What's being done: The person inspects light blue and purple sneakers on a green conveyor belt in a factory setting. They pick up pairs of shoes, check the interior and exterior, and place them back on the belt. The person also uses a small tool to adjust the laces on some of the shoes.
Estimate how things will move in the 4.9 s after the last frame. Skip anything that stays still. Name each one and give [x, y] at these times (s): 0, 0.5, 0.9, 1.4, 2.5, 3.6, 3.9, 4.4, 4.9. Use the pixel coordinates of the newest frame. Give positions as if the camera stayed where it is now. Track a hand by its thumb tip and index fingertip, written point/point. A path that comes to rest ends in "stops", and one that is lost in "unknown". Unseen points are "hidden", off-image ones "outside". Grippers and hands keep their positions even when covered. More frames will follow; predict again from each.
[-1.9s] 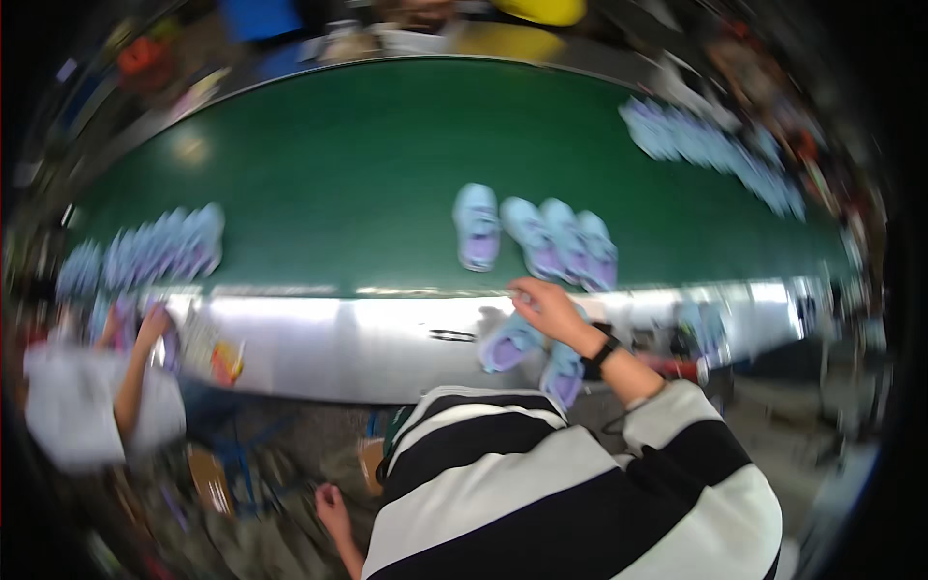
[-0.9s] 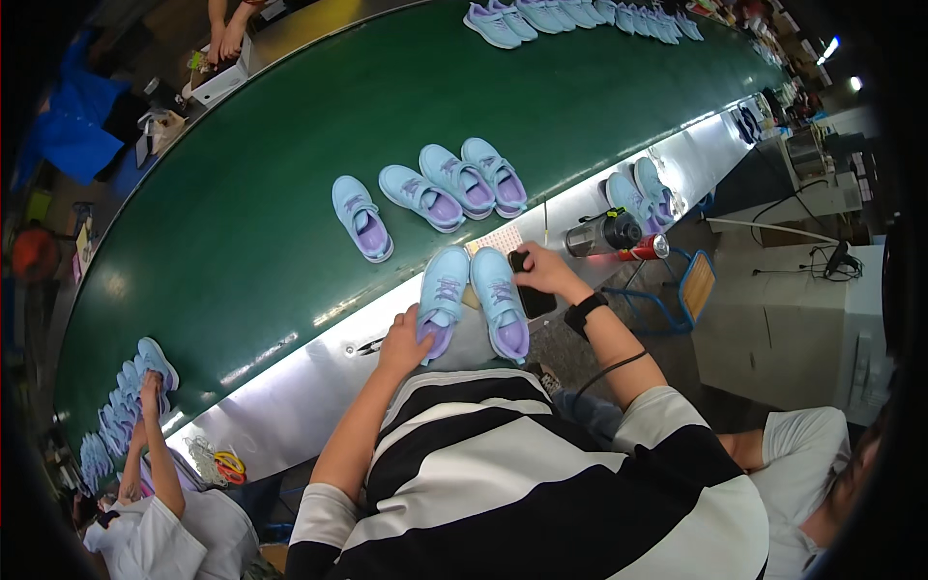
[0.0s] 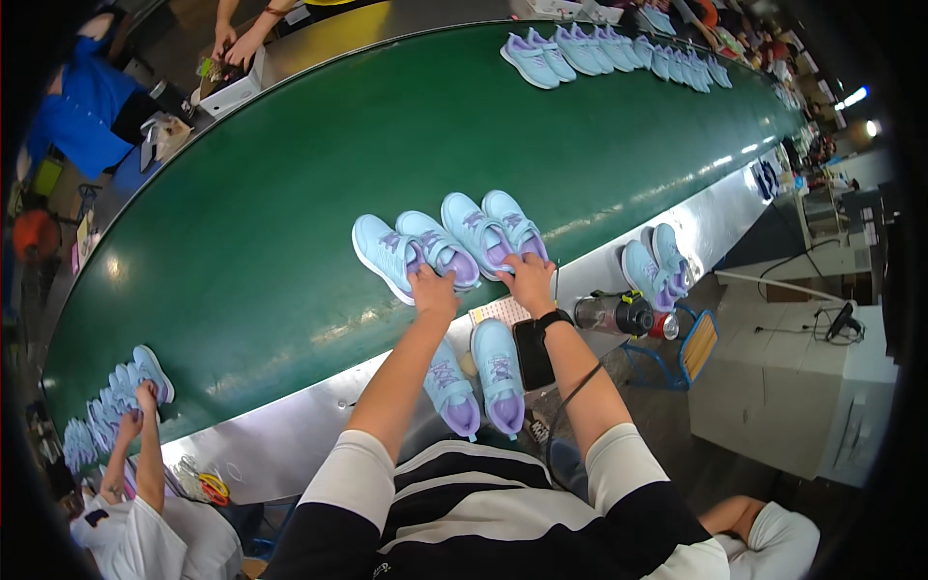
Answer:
light blue and purple sneaker: [386, 257] [257, 368] [241, 449] [238, 461] stops
light blue and purple sneaker: [438, 249] [291, 358] [270, 451] [261, 458] stops
light blue and purple sneaker: [477, 235] [363, 292] [297, 450] [300, 452] [331, 442] [331, 442] [335, 438] [276, 456] [238, 482]
light blue and purple sneaker: [515, 228] [420, 274] [336, 413] [350, 414] [386, 395] [374, 404] [382, 400] [344, 405] [323, 424]
left hand: [457, 304]/[454, 273] [293, 409]/[287, 390] [285, 491]/[276, 480] [316, 466]/[289, 448] [261, 534]/[264, 532] [345, 465]/[331, 458] [358, 454]/[338, 448] [291, 480]/[289, 447] [277, 515]/[233, 478]
right hand: [499, 274]/[506, 263] [404, 347]/[408, 330] [348, 468]/[343, 458] [367, 439]/[363, 408] [405, 420]/[396, 392] [399, 424]/[386, 392] [400, 422]/[394, 388] [361, 460]/[346, 411] [349, 494]/[336, 432]

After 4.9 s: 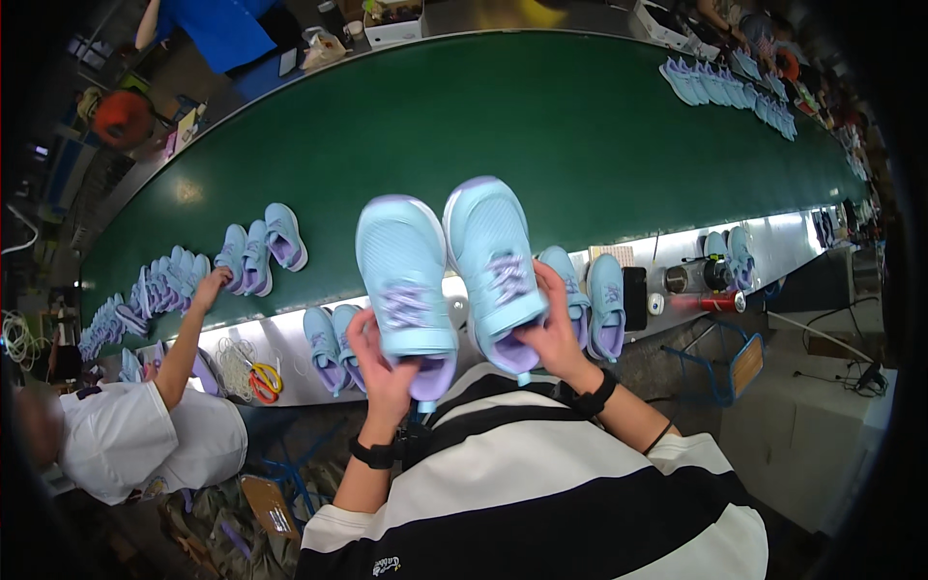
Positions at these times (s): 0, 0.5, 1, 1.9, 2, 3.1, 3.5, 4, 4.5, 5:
light blue and purple sneaker: [323, 348] [323, 348] [323, 348] [323, 348] [323, 348] [323, 348] [323, 348] [323, 348] [309, 354] [302, 351]
light blue and purple sneaker: [349, 339] [349, 339] [349, 339] [349, 339] [349, 339] [349, 339] [349, 339] [349, 339] [352, 361] [341, 361]
light blue and purple sneaker: [406, 293] [423, 311] [438, 331] [420, 314] [421, 314] [385, 327] [389, 324] [406, 282] [500, 82] [500, 82]
light blue and purple sneaker: [496, 271] [479, 295] [485, 315] [495, 289] [498, 288] [423, 314] [427, 314] [450, 288] [468, 92] [468, 92]
black thread snips: [470, 304] [470, 304] [470, 304] [470, 304] [470, 304] [470, 304] [484, 321] [488, 322] stops
left hand: [416, 353]/[377, 308] [428, 352]/[397, 319] [425, 334]/[420, 321] [405, 322]/[403, 297] [409, 325]/[406, 298] [384, 334]/[372, 323] [407, 359]/[377, 334] [358, 359]/[348, 345] [343, 387]/[328, 386] [333, 390]/[316, 385]
right hand: [513, 328]/[526, 261] [493, 337]/[505, 286] [494, 311]/[494, 295] [502, 273]/[484, 267] [505, 272]/[487, 268] [430, 325]/[438, 301] [503, 335]/[499, 316] [434, 303]/[430, 303] [487, 63]/[501, 52] [578, 349]/[598, 344]

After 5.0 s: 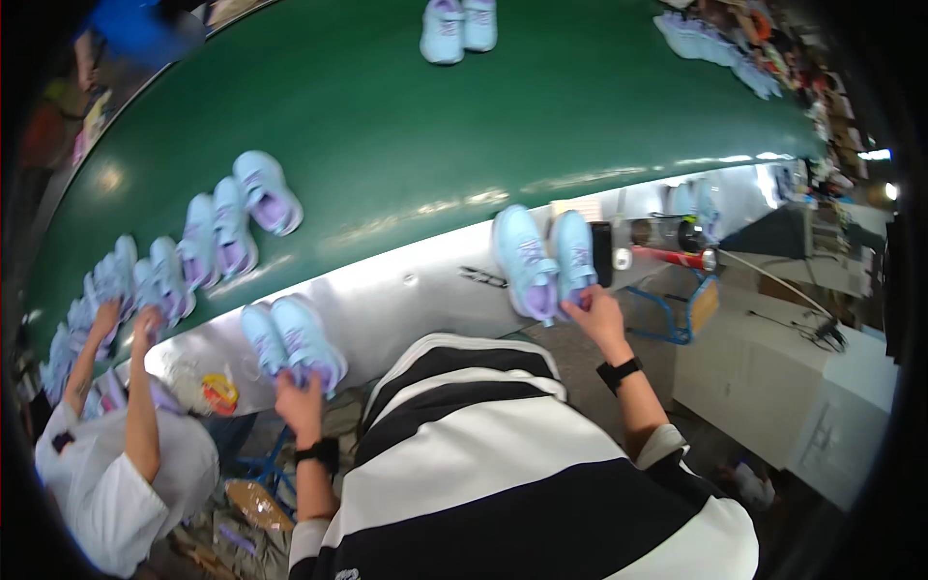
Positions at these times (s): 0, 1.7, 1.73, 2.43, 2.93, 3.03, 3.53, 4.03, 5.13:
light blue and purple sneaker: [267, 339] [364, 310] [362, 310] [339, 310] [334, 307] [343, 315] [337, 327] [282, 368] [396, 508]
light blue and purple sneaker: [309, 341] [406, 294] [407, 294] [388, 287] [385, 283] [382, 296] [356, 311] stops
light blue and purple sneaker: [525, 262] [525, 262] [525, 262] [525, 262] [525, 262] [525, 262] [507, 270] [411, 297] [320, 440]
light blue and purple sneaker: [574, 258] [563, 284] [563, 284] [563, 284] [563, 284] [563, 284] [562, 273] [469, 289] [378, 446]
left hand: [308, 376]/[289, 374] [371, 356]/[341, 326] [374, 356]/[344, 327] [294, 336]/[328, 315] [292, 341]/[300, 321] [330, 356]/[317, 334] [367, 395]/[361, 379] [311, 423]/[289, 411] outside
right hand: [562, 302]/[581, 296] [425, 338]/[422, 286] [424, 340]/[422, 287] [412, 287]/[370, 295] [407, 295]/[395, 281] [398, 323]/[393, 295] [540, 317]/[566, 307] [457, 339]/[470, 330] outside

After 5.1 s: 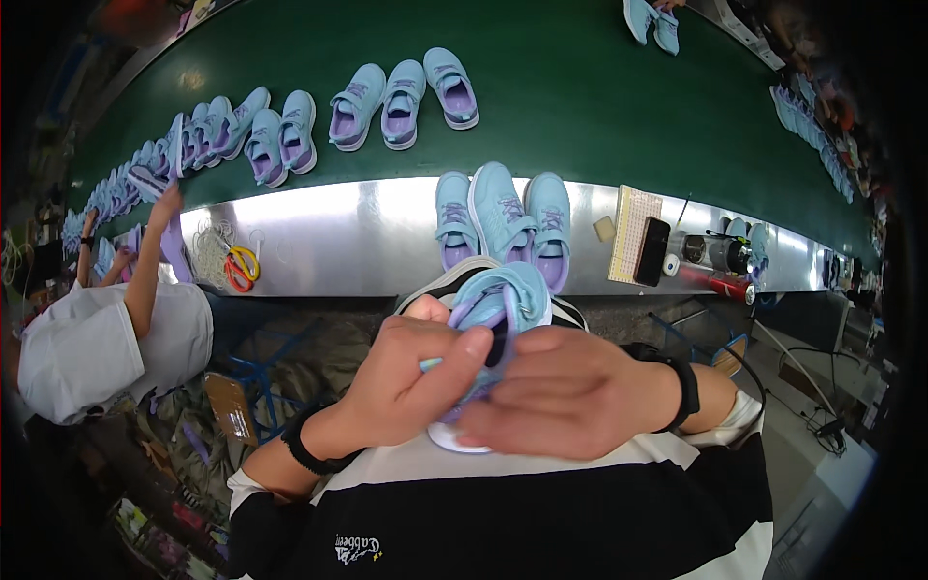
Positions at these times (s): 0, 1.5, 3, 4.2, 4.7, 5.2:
light blue and purple sneaker: [490, 336] [463, 382] [399, 395] [304, 343] [295, 319] [345, 247]
light blue and purple sneaker: [500, 213] [500, 213] [500, 213] [500, 213] [500, 213] [423, 231]
light blue and purple sneaker: [548, 229] [548, 229] [548, 229] [548, 229] [548, 229] [483, 227]
left hand: [475, 337]/[457, 376] [459, 392]/[436, 421] [388, 410]/[371, 440] [289, 374]/[292, 374] [305, 360]/[296, 358] [366, 313]/[356, 297]
right hand: [501, 422]/[487, 417] [467, 473]/[465, 456] [415, 507]/[411, 490] [562, 239]/[575, 226] [329, 399]/[337, 380] [430, 288]/[439, 282]

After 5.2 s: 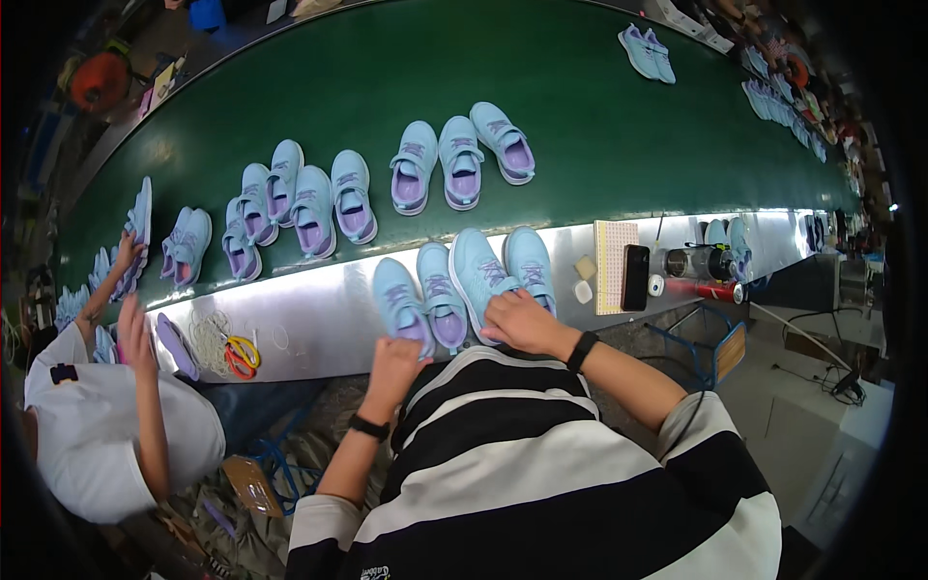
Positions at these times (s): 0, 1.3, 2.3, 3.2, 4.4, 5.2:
light blue and purple sneaker: [402, 304] [471, 275] [394, 245] [432, 304] [404, 293] [454, 194]
light blue and purple sneaker: [441, 294] [525, 278] [483, 241] [479, 281] [442, 277] [441, 269]
light blue and purple sneaker: [481, 280] [614, 43] stops
light blue and purple sneaker: [531, 270] [567, 57] stops
left hand: [428, 362]/[418, 348] [485, 309]/[459, 297] [379, 288]/[399, 274] [417, 312]/[416, 298] [392, 327]/[392, 307] [393, 327]/[398, 321]
right hand: [489, 329]/[496, 323] [605, 97]/[605, 96] [500, 296]/[495, 248] [502, 285]/[500, 264] [463, 296]/[451, 276] [478, 226]/[473, 213]

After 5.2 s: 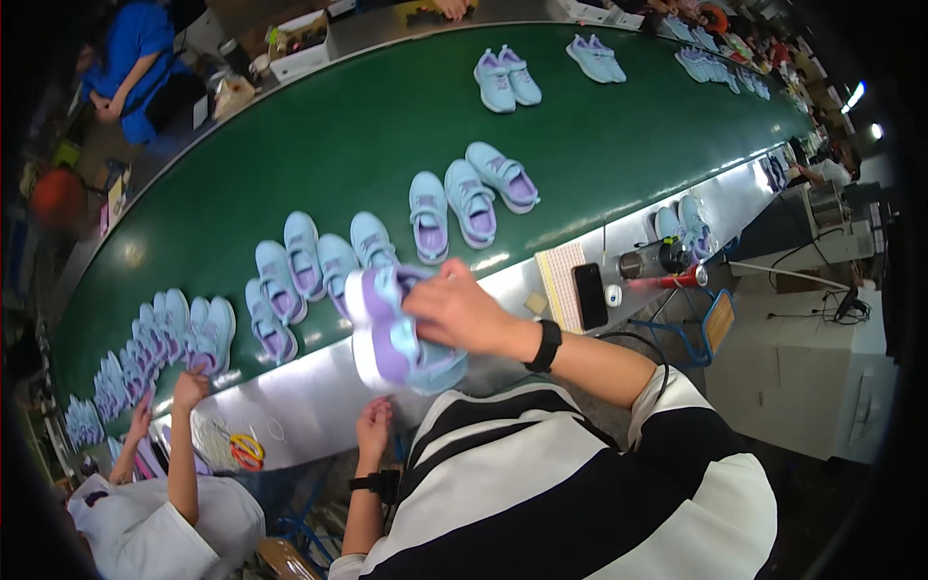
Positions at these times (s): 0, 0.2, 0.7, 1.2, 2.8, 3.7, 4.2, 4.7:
light blue and purple sneaker: [394, 294] [460, 161] [470, 85] stops
light blue and purple sneaker: [406, 357] [419, 181] [421, 102] stops
light blue and purple sneaker: [470, 203] [471, 201] [475, 197] [466, 214] [302, 387] [353, 397] [352, 261] [399, 62]
light blue and purple sneaker: [502, 175] [500, 180] [498, 188] [516, 222] [350, 342] [382, 369] [351, 328] [370, 91]
left hand: [381, 407]/[384, 399] [417, 361]/[419, 354] [475, 239]/[454, 229] [448, 259]/[450, 243] [282, 405]/[303, 383] [334, 422]/[345, 409] [335, 412]/[342, 405] [469, 253]/[441, 250]
right hand: [423, 328]/[415, 317] [430, 129]/[442, 109] [525, 193]/[525, 173] [536, 228]/[527, 208] [356, 341]/[328, 351] [377, 431]/[365, 430] [337, 308]/[340, 291] [485, 155]/[491, 131]

